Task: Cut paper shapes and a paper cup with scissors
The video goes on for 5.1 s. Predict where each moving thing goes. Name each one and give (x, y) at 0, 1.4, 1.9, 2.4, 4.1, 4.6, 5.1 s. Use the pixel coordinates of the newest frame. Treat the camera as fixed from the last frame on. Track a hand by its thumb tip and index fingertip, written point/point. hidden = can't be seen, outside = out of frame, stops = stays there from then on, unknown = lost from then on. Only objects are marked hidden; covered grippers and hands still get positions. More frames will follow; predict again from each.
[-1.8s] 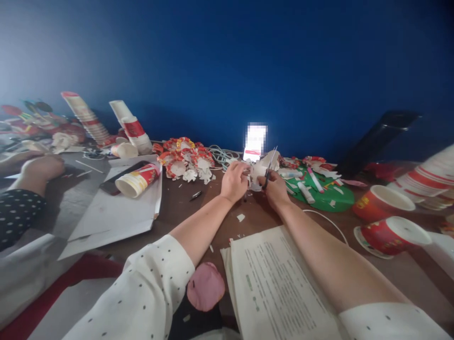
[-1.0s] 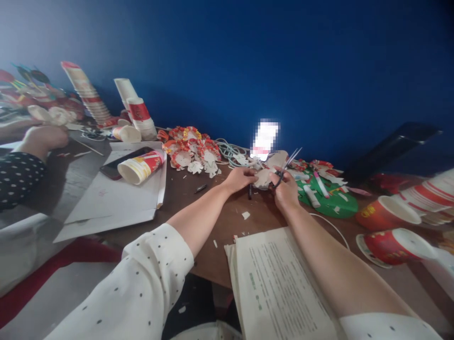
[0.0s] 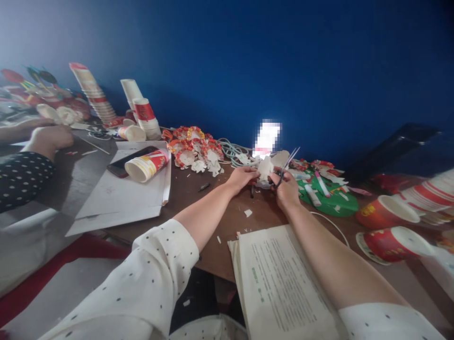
black-handled scissors: (283, 171) (280, 169) (279, 171) (279, 172) hidden (299, 169) (276, 173)
left hand: (261, 173)/(259, 173) (257, 170)/(257, 168) (259, 171)/(258, 170) (259, 171)/(258, 171) (243, 160)/(246, 157) (251, 168)/(254, 166) (252, 173)/(254, 172)

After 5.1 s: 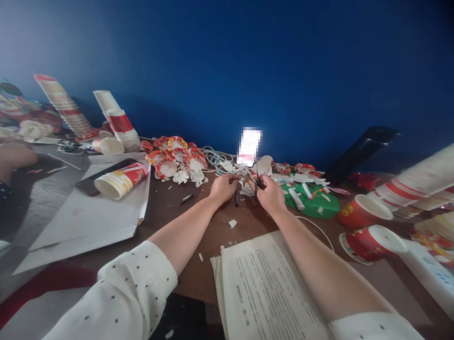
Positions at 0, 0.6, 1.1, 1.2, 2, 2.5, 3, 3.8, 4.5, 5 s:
black-handled scissors: (258, 180) (248, 180) (252, 181) (256, 181) (258, 174) (254, 177) (252, 179) (252, 176) (254, 184) (249, 187)
white fringed paper flower cutout: (248, 190) (248, 190) (248, 190) (248, 190) (240, 169) (243, 170) (241, 168) (236, 163) (229, 160) (232, 161)
left hand: (235, 181)/(238, 180) (233, 182)/(236, 180) (232, 181)/(235, 179) (232, 179)/(235, 178) (244, 176)/(239, 177) (245, 177)/(241, 178) (241, 174)/(237, 176) (236, 171)/(232, 172) (229, 168)/(226, 171) (233, 169)/(229, 173)
right hand: (250, 183)/(253, 178) (252, 190)/(245, 178) (255, 192)/(251, 187) (257, 189)/(254, 183) (247, 175)/(252, 168) (243, 175)/(248, 171) (241, 177)/(246, 174) (242, 176)/(247, 180) (246, 184)/(253, 179) (248, 190)/(255, 186)

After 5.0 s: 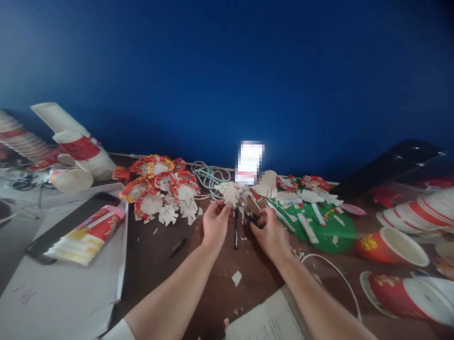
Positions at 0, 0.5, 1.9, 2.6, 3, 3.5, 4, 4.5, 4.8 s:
black-handled scissors: (252, 215) (251, 210) (240, 224) (244, 226) stops
white fringed paper flower cutout: (231, 194) (230, 195) (233, 197) (244, 206) (250, 208) (248, 207) (248, 207) (245, 204) (245, 203)
left hand: (232, 203)/(227, 204) (231, 204)/(227, 203) (229, 204)/(226, 204) (237, 212)/(238, 210) (241, 216)/(242, 212) (239, 216)/(241, 214) (239, 216)/(241, 214) (238, 212)/(241, 211) (238, 212)/(241, 212)
right hand: (251, 221)/(259, 214) (253, 217)/(256, 209) (248, 225)/(239, 220) (247, 218)/(251, 205) (251, 216)/(250, 213) (254, 216)/(253, 206) stops

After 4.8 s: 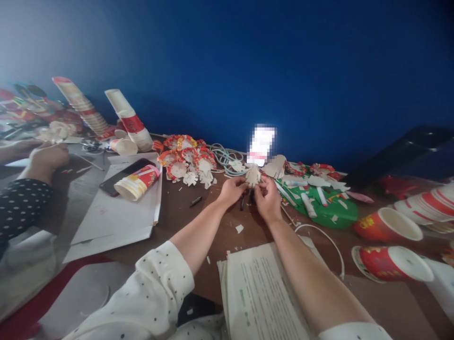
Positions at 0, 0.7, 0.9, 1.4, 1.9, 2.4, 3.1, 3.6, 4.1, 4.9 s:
black-handled scissors: (249, 195) (249, 195) (249, 195) (249, 195) (249, 195) (249, 195) (256, 189) (253, 186) (254, 184) (250, 185)
white fringed paper flower cutout: (253, 176) (253, 175) (254, 175) (255, 176) (255, 177) (258, 176) (273, 169) hidden hidden hidden
left hand: (246, 183)/(249, 184) (246, 182)/(250, 186) (247, 182)/(250, 187) (248, 185)/(251, 189) (249, 186)/(252, 190) (250, 185)/(252, 188) (243, 182)/(247, 181) (244, 182)/(246, 182) (239, 180)/(243, 178) (134, 192)/(131, 189)
right hand: (256, 186)/(260, 177) (256, 185)/(260, 177) (257, 185)/(260, 177) (258, 185)/(262, 177) (259, 185)/(262, 177) (260, 184)/(264, 177) (256, 194)/(261, 193) (255, 187)/(261, 180) (250, 188)/(252, 178) (248, 188)/(249, 180)

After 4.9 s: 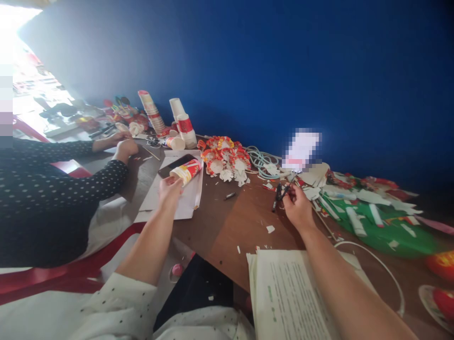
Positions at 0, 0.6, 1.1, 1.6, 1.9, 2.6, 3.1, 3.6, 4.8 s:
black-handled scissors: (286, 190) (286, 191) (286, 190) (284, 192) (284, 192) (285, 190) (284, 190) (288, 191) (297, 189)
red and yellow paper cup: (184, 173) (184, 171) (185, 170) (186, 170) (186, 171) (181, 169) (169, 162) hidden (279, 186)
left hand: (183, 180)/(180, 177) (179, 183)/(178, 180) (182, 181)/(180, 180) (184, 176)/(183, 176) (187, 181)/(188, 178) (181, 177)/(177, 181) (178, 169)/(171, 172) unknown
right hand: (283, 192)/(284, 184) (282, 192)/(284, 185) (282, 192)/(284, 186) (282, 193)/(283, 187) (281, 193)/(283, 187) (282, 193)/(282, 187) (283, 193)/(282, 187) (291, 191)/(293, 184) (301, 190)/(297, 187)

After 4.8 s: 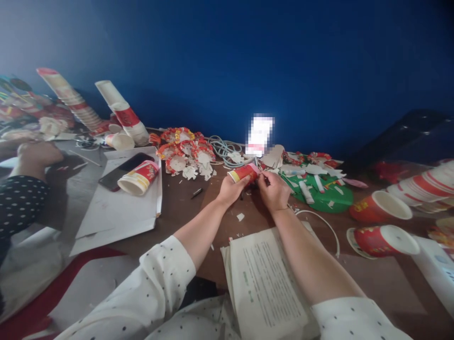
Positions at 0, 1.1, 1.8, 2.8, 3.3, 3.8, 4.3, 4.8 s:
black-handled scissors: (259, 174) (255, 176) (255, 176) (255, 176) (253, 178) (255, 174) (254, 180) (273, 170)
red and yellow paper cup: (243, 174) (236, 168) (239, 167) (242, 160) (240, 157) (236, 157) (247, 161) (251, 160)
round pink piece: hidden (144, 243) (186, 252) hidden hidden hidden hidden hidden
left hand: (252, 177)/(250, 173) (227, 165)/(235, 168) (230, 166)/(236, 161) (245, 173)/(244, 171) (238, 172)/(241, 168) (240, 171)/(239, 168) (248, 173)/(247, 171) (250, 175)/(248, 173)
right hand: (263, 174)/(259, 171) (166, 228)/(155, 205) (257, 181)/(254, 177) (268, 173)/(268, 167) (253, 183)/(256, 179) (257, 178)/(257, 173) (247, 183)/(246, 175) (263, 173)/(266, 165)

